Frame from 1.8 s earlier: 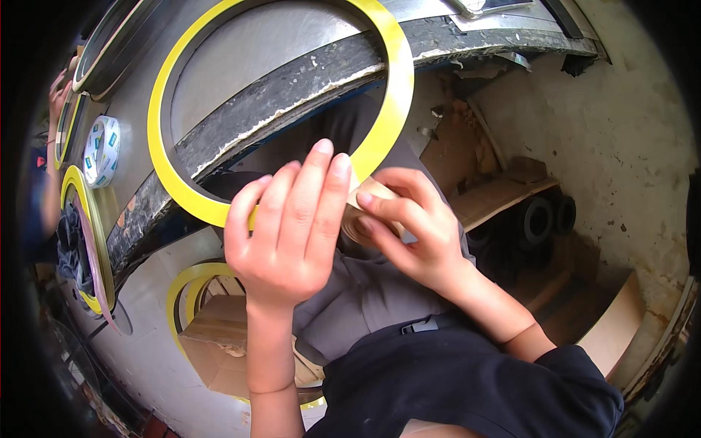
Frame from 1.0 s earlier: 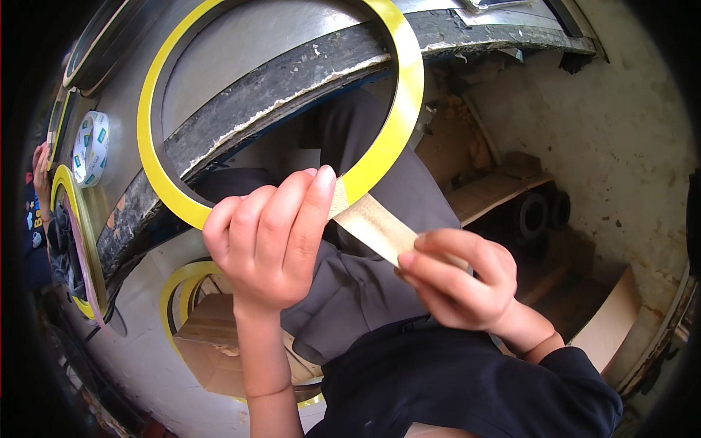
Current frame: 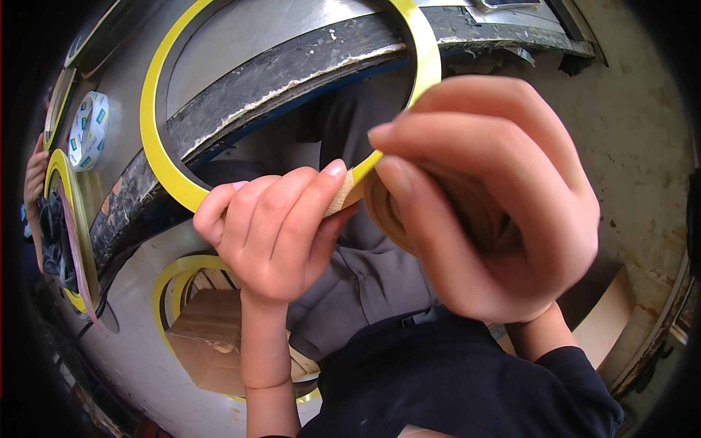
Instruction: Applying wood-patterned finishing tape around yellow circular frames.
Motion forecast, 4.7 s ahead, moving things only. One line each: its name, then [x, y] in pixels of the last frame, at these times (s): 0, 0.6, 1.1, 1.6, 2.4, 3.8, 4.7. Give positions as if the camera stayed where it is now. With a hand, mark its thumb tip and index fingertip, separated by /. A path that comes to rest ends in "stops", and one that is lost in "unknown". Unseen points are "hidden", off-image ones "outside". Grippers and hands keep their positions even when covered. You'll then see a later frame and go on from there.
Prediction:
roll of tan wood-patterned tape: [438, 203] [361, 150] [349, 144] [342, 144] [344, 148] [443, 223] [403, 158]
left hand: [347, 195]/[333, 163] [343, 201]/[317, 182] [341, 201]/[325, 195] [328, 221]/[341, 206] [309, 167]/[355, 137] [317, 202]/[339, 176] [334, 205]/[322, 179]
right hand: [404, 150]/[396, 129] [338, 70]/[357, 78] [347, 53]/[357, 59] [343, 16]/[350, 21] [385, 224]/[416, 198] [422, 231]/[423, 181] [362, 113]/[374, 104]

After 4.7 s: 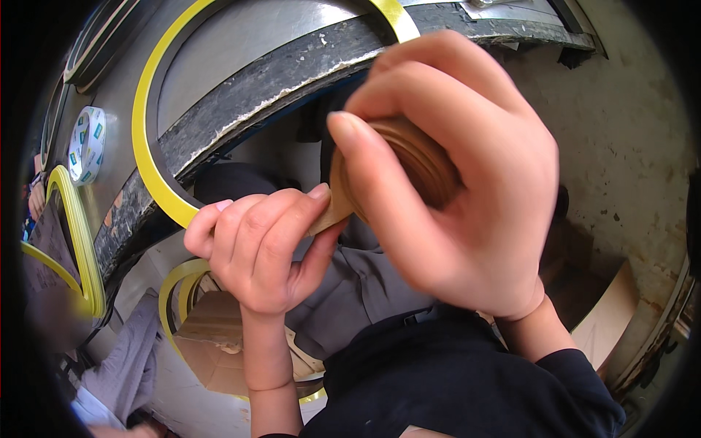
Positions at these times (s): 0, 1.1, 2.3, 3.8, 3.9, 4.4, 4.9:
yellow circular frame: [279, 109] [280, 98] [269, 95] [259, 87] stops
roll of tan wood-patterned tape: [396, 170] hidden [378, 199] [342, 152] [343, 158] [425, 239] [431, 262]
left hand: [333, 212]/[319, 188] [337, 146]/[341, 112] [350, 264]/[342, 254] [289, 212]/[228, 236] [287, 212]/[220, 226] [287, 193]/[278, 185] [308, 186]/[289, 159]
right hand: [354, 125]/[365, 116] [299, 59]/[337, 86] [357, 207]/[374, 175] [335, 169]/[334, 151] [335, 177]/[332, 158] [402, 254]/[395, 208] [397, 266]/[397, 238]

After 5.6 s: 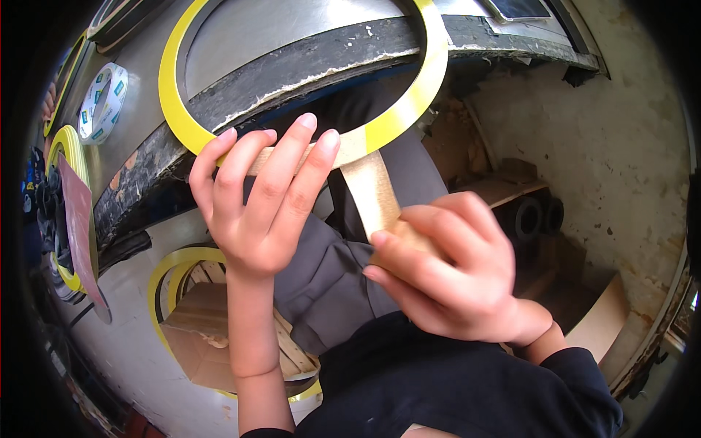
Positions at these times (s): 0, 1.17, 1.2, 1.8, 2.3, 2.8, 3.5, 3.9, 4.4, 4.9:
yellow circular frame: [303, 64] [305, 76] [304, 77] [309, 81] [313, 75] [316, 77] [315, 90] [311, 90] [310, 92] [318, 86]
roll of tan wood-patterned tape: [414, 254] [428, 145] [410, 136] [377, 116] [388, 110] [369, 127] [349, 118] [376, 184] [388, 194] [388, 192]
left hand: [313, 157]/[328, 133] [332, 172]/[337, 157] [330, 173]/[334, 158] [330, 220]/[323, 221] [315, 171]/[324, 145] [299, 139]/[333, 89] [305, 125]/[376, 88] [339, 185]/[362, 149] [300, 258]/[280, 236] [321, 238]/[327, 206]
right hand: [382, 263]/[382, 235] [378, 118]/[398, 106] [368, 109]/[389, 106] [342, 1]/[358, 12] [388, 5]/[407, 23] outside/[376, 11] [383, 200]/[417, 175] [356, 204]/[410, 150] [376, 204]/[396, 180] [374, 204]/[395, 187]

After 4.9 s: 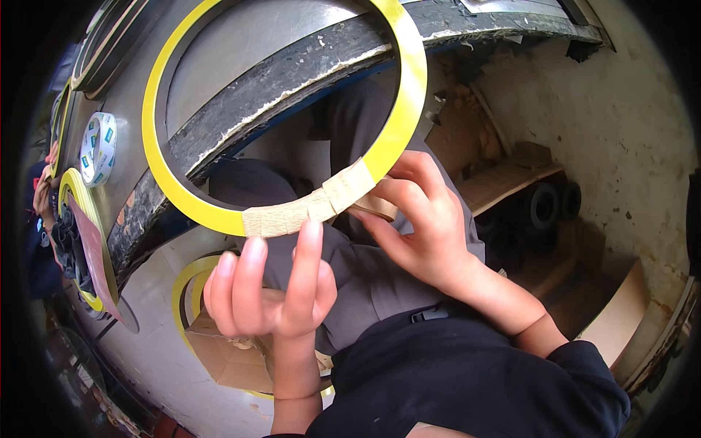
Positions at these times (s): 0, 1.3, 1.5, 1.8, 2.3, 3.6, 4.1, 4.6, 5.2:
yellow circular frame: [285, 107] [277, 118] [279, 117] [281, 116] [277, 121] [264, 124] [280, 114] [278, 115] [282, 110]
roll of tan wood-patterned tape: [372, 203] [417, 280] [412, 281] [417, 280] [415, 242] [327, 166] [323, 132] [332, 161] [374, 189]
left hand: [303, 258]/[303, 228] [333, 222]/[317, 188] [337, 221]/[323, 190] [335, 217]/[321, 191] [343, 225]/[323, 190] [275, 178]/[322, 138] [274, 145]/[321, 94] [310, 189]/[357, 151] [369, 295]/[354, 268]
right hand: [361, 216]/[377, 198] [396, 294]/[396, 269] [393, 290]/[389, 266] [398, 290]/[392, 264] [390, 238]/[395, 185] [322, 83]/[322, 85] [328, 36]/[328, 32] [347, 221]/[393, 172] [368, 210]/[373, 190]

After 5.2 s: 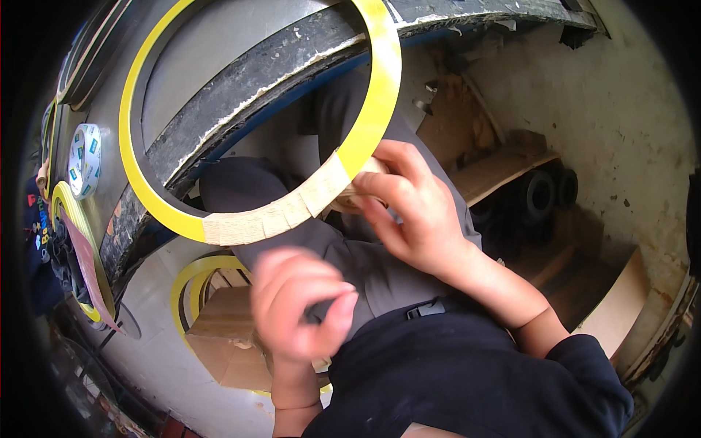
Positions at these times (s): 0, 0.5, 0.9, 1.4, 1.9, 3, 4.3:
yellow circular frame: [260, 109] [245, 106] [246, 115] [240, 121] [232, 125] [251, 116] [238, 106]
roll of tan wood-patterned tape: [359, 186] [376, 227] [390, 237] [341, 190] hidden [327, 176] [452, 202]
left hand: [359, 296]/[342, 268] [302, 209]/[280, 167] [295, 223]/[280, 186] [312, 209]/[286, 182] [325, 280]/[310, 267] [305, 206]/[337, 151] [328, 205]/[301, 168]
right hand: [354, 208]/[358, 187] [362, 242]/[362, 225] [368, 251]/[349, 200] [306, 166]/[305, 152] [308, 58]/[317, 52] [347, 229]/[378, 182] [413, 219]/[406, 174]

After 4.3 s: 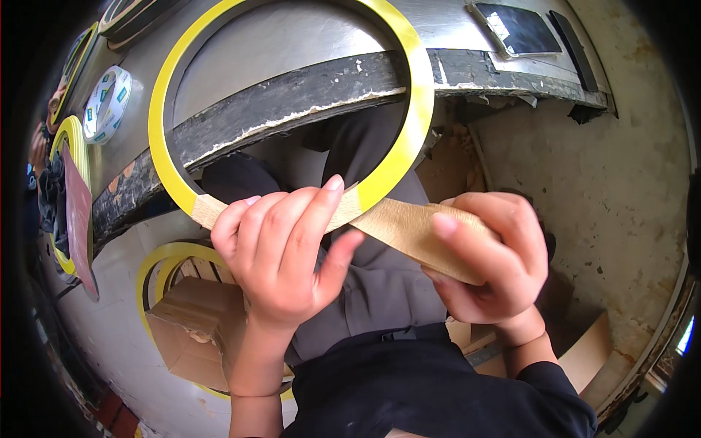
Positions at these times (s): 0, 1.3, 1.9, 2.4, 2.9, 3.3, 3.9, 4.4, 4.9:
yellow circular frame: [290, 109] [283, 117] [293, 120] [291, 117] [289, 121] [281, 120] [296, 112] [301, 103] [304, 101]
roll of tan wood-patterned tape: [458, 246] [348, 157] [309, 146] [320, 147] [333, 183] [352, 217] [318, 173] [366, 219] [363, 217]
left hand: [345, 224]/[333, 186] [355, 207]/[322, 212] [261, 162]/[298, 125] [275, 169]/[328, 125] [296, 197]/[337, 159] [312, 227]/[341, 187] [317, 218]/[350, 206] [307, 211]/[346, 186] [303, 214]/[343, 172]
right hand: [418, 253]/[432, 217] [317, 163]/[316, 125] [295, 130]/[307, 116] [390, 201]/[415, 197] [381, 196]/[374, 151] [340, 228]/[322, 207] [316, 175]/[302, 169] [355, 229]/[338, 233] [344, 215]/[338, 207]

